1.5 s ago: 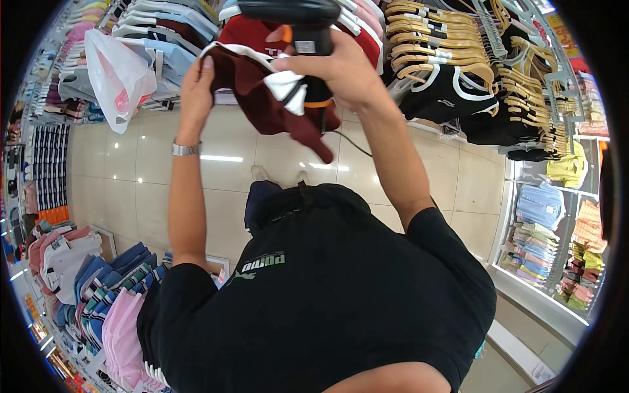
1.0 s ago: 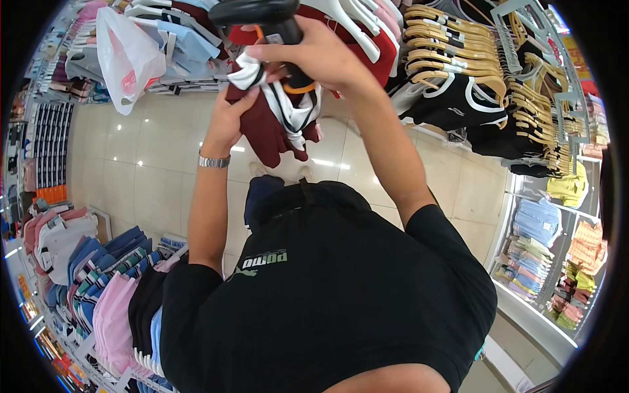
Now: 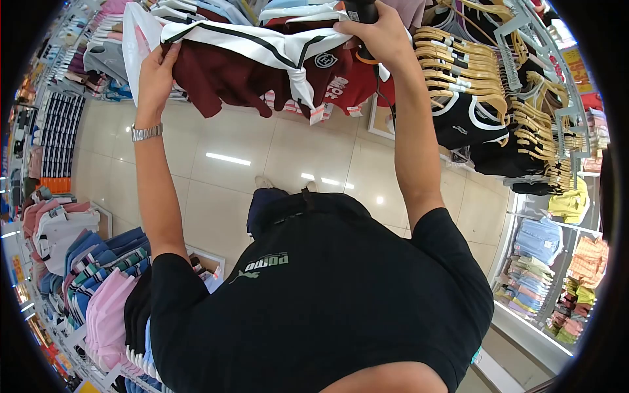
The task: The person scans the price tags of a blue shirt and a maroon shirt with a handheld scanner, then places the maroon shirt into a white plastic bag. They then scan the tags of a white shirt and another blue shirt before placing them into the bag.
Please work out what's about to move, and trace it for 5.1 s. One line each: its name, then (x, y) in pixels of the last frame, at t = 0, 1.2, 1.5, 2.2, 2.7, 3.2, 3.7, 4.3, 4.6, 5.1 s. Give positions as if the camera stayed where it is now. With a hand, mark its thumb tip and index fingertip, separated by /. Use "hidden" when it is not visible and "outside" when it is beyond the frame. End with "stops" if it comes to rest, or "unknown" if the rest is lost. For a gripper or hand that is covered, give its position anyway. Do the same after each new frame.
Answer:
black handheld barcode scanner: (362, 14) (178, 21) (179, 33) (333, 90) (321, 102) (322, 125) (311, 157) (295, 164) (295, 164) (321, 127)
maroon shirt with white collar: (258, 69) (186, 85) (230, 102) (282, 134) (279, 120) (276, 113) (271, 111) (267, 114) (266, 116) (255, 124)
left hand: (177, 43)/(186, 44) (190, 125)/(200, 88) (275, 140)/(276, 132) (276, 108)/(284, 100) (283, 125)/(288, 106) (272, 117)/(277, 101) (253, 102)/(263, 96) (252, 109)/(261, 103) (252, 112)/(261, 105) (261, 127)/(262, 119)
right hand: (341, 27)/(347, 19) (159, 66)/(172, 49) (170, 67)/(183, 58) (320, 119)/(330, 113) (303, 135)/(313, 119) (314, 151)/(320, 144) (310, 191)/(311, 177) (297, 191)/(299, 170) (296, 189)/(301, 173) (317, 153)/(313, 133)

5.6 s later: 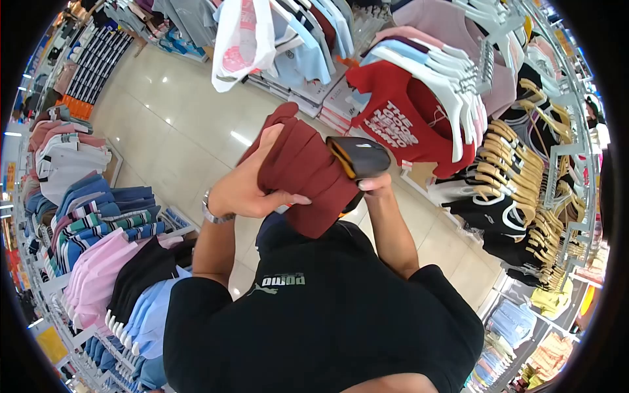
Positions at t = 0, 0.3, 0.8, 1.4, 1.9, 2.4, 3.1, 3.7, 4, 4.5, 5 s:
black handheld barcode scanner: (359, 160) (330, 118) (285, 51) (281, 53) (281, 50) (288, 48) (290, 39) (291, 38) (292, 40) (290, 41) (281, 42)
maroon shirt with white collar: (303, 169) (259, 117) (231, 80) (235, 78) (233, 84) (240, 74) (249, 81) (251, 29) (255, 37) (253, 47) (252, 54)
white plastic bag: (242, 41) (242, 41) (242, 41) (242, 41) (242, 41) (251, 20) (250, 24) (241, 33) stops
left hand: (297, 205)/(298, 133) (265, 125)/(218, 77) (218, 66)/(230, 58) (231, 59)/(248, 63) (239, 62)/(251, 66) (236, 57)/(248, 58) (246, 56)/(256, 55) (229, 28)/(232, 26) (240, 30)/(220, 27) (239, 55)/(236, 57) (253, 66)/(253, 52)
right hand: (363, 191)/(338, 145) (338, 150)/(306, 97) (272, 54)/(275, 45) (280, 48)/(267, 54) (277, 49)/(266, 51) (271, 56)/(279, 52) (272, 52)/(282, 49) (270, 53)/(277, 50) (272, 54)/(278, 52) (269, 56)/(276, 53) (260, 56)/(266, 55)

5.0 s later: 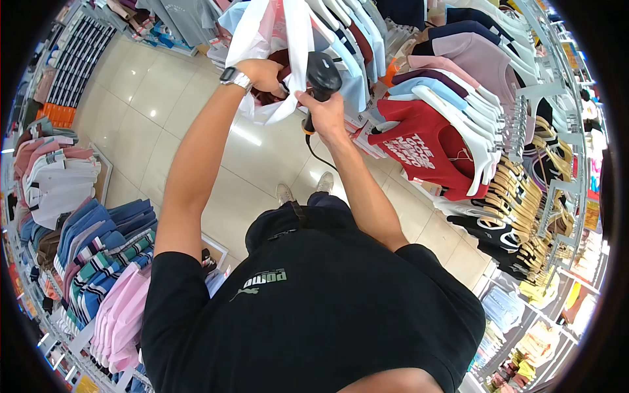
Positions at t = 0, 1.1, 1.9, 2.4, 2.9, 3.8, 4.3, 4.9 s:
black handheld barcode scanner: (322, 76) (337, 92) (404, 154) (505, 219) (542, 183) (552, 118) (548, 114) (547, 114)
maroon shirt with white collar: (276, 79) (265, 67) (271, 89) hidden hidden hidden hidden hidden
navy shirt with white collar: hidden hidden hidden hidden (491, 36) (491, 36) (514, 54) (515, 56)
left hand: (281, 98)/(275, 74) (281, 94)/(287, 82) (272, 92)/(281, 62) (405, 113)/(418, 108) (484, 68)/(490, 60) (521, 80)/(530, 70) (522, 49)/(524, 41) (526, 54)/(526, 46)
right hand: (297, 93)/(301, 89) (309, 109)/(318, 100) (379, 167)/(384, 159) (487, 227)/(493, 206) (537, 176)/(537, 168) (543, 120)/(544, 113) (538, 117)/(541, 109) (537, 116)/(540, 108)

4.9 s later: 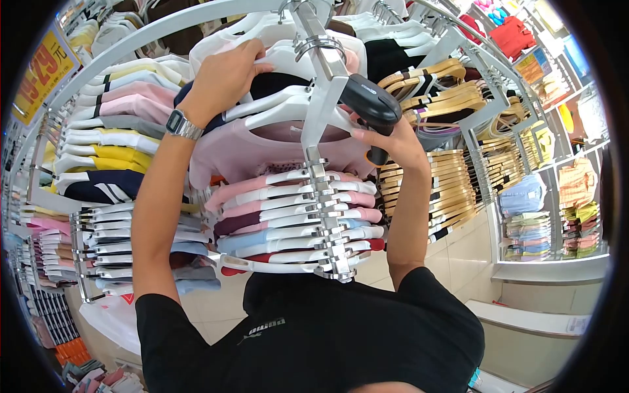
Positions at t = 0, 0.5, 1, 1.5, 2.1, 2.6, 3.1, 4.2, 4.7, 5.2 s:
black handheld barcode scanner: (371, 104) (375, 111) (402, 132) (398, 149) (404, 173) (438, 286) (412, 369) (466, 336) (360, 329) (370, 352)
navy shirt with white collar: (265, 84) (254, 94) (179, 144) (166, 191) (158, 261) (189, 327) (233, 366) (285, 361) (284, 354) (300, 354)
white plastic hanger: (283, 61) (292, 75) (216, 95) (164, 135) (122, 242) (164, 356) outside (292, 378) (296, 369) (298, 370)
left hand: (268, 68)/(259, 56) (278, 76)/(273, 63) (193, 104)/(189, 95) (137, 160)/(128, 148) (115, 273)/(101, 265) (170, 373)/(157, 367) outside (274, 384)/(270, 380) (276, 377)/(273, 371) (278, 371)/(275, 364)
right hand: (356, 136)/(357, 105) (360, 143)/(361, 113) (382, 162)/(386, 130) (380, 183)/(382, 142) (382, 208)/(381, 165) (410, 312)/(408, 281) (384, 377)/(383, 355) (446, 334)/(462, 319) (345, 347)/(349, 331) (350, 367)/(351, 354)

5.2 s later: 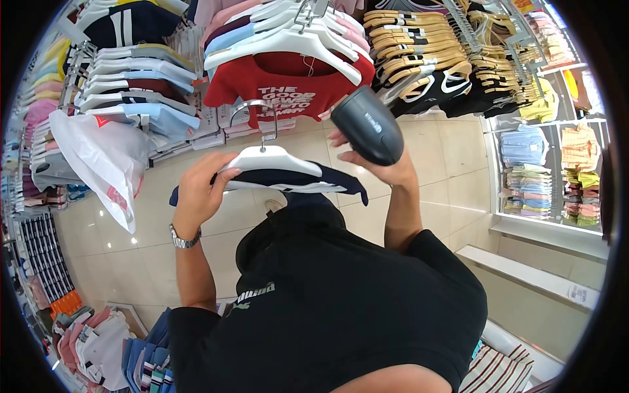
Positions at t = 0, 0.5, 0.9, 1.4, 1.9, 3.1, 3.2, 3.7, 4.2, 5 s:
black handheld barcode scanner: (367, 126) (351, 124) (390, 110) (391, 80) (391, 73) (310, 181) (304, 188) (368, 117) (387, 95) (385, 75)
navy shirt with white collar: (275, 181) (275, 166) (297, 131) (313, 95) (319, 96) (260, 99) (278, 127) (289, 172) (322, 130) (317, 97)
white plastic hanger: (265, 159) (267, 128) (304, 76) (319, 56) (320, 52) (288, 140) (282, 141) (281, 149) (313, 73) (318, 56)
left hand: (237, 169)/(236, 156) (241, 138)/(240, 127) (275, 77)/(273, 69) (290, 59)/(285, 55) (293, 57)/(286, 54) (267, 110)/(268, 116) (258, 117)/(261, 115) (270, 121)/(277, 116) (329, 36)/(325, 47) (329, 32)/(313, 48)
right hand: (341, 163)/(341, 127) (332, 160)/(336, 130) (370, 142)/(383, 114) (378, 107)/(385, 82) (379, 99)/(384, 78) (314, 205)/(314, 173) (310, 211)/(306, 180) (347, 144)/(351, 123) (374, 120)/(375, 90) (370, 92)/(370, 76)

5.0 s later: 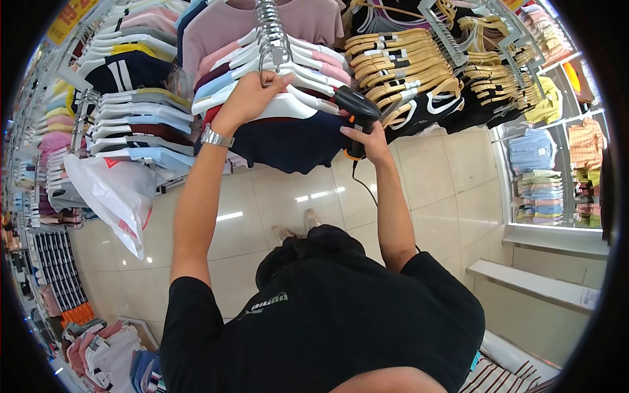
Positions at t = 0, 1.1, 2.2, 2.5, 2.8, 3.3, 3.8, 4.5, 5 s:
black handheld barcode scanner: (358, 110) (366, 112) (359, 125) (372, 142) (384, 154) (373, 161) (273, 230) (284, 227) (294, 191)
navy shirt with white collar: (290, 142) (285, 142) (308, 150) (320, 164) (322, 186) (286, 220) (262, 277) (243, 279) (232, 266)
left hand: (292, 79)/(281, 95) (211, 128)/(210, 120) (261, 150)/(269, 145) (275, 162)/(278, 164) (262, 182)/(258, 180) (215, 211)/(230, 212) (244, 260)/(249, 266) (192, 274)/(193, 265) (164, 274)/(164, 261)
right hand: (343, 130)/(344, 112) (349, 133)/(355, 115) (346, 145)/(355, 133) (360, 156)/(367, 148) (372, 174)/(378, 164) (353, 196)/(359, 176) (269, 256)/(271, 240) (293, 267)/(287, 226) (300, 221)/(308, 198)

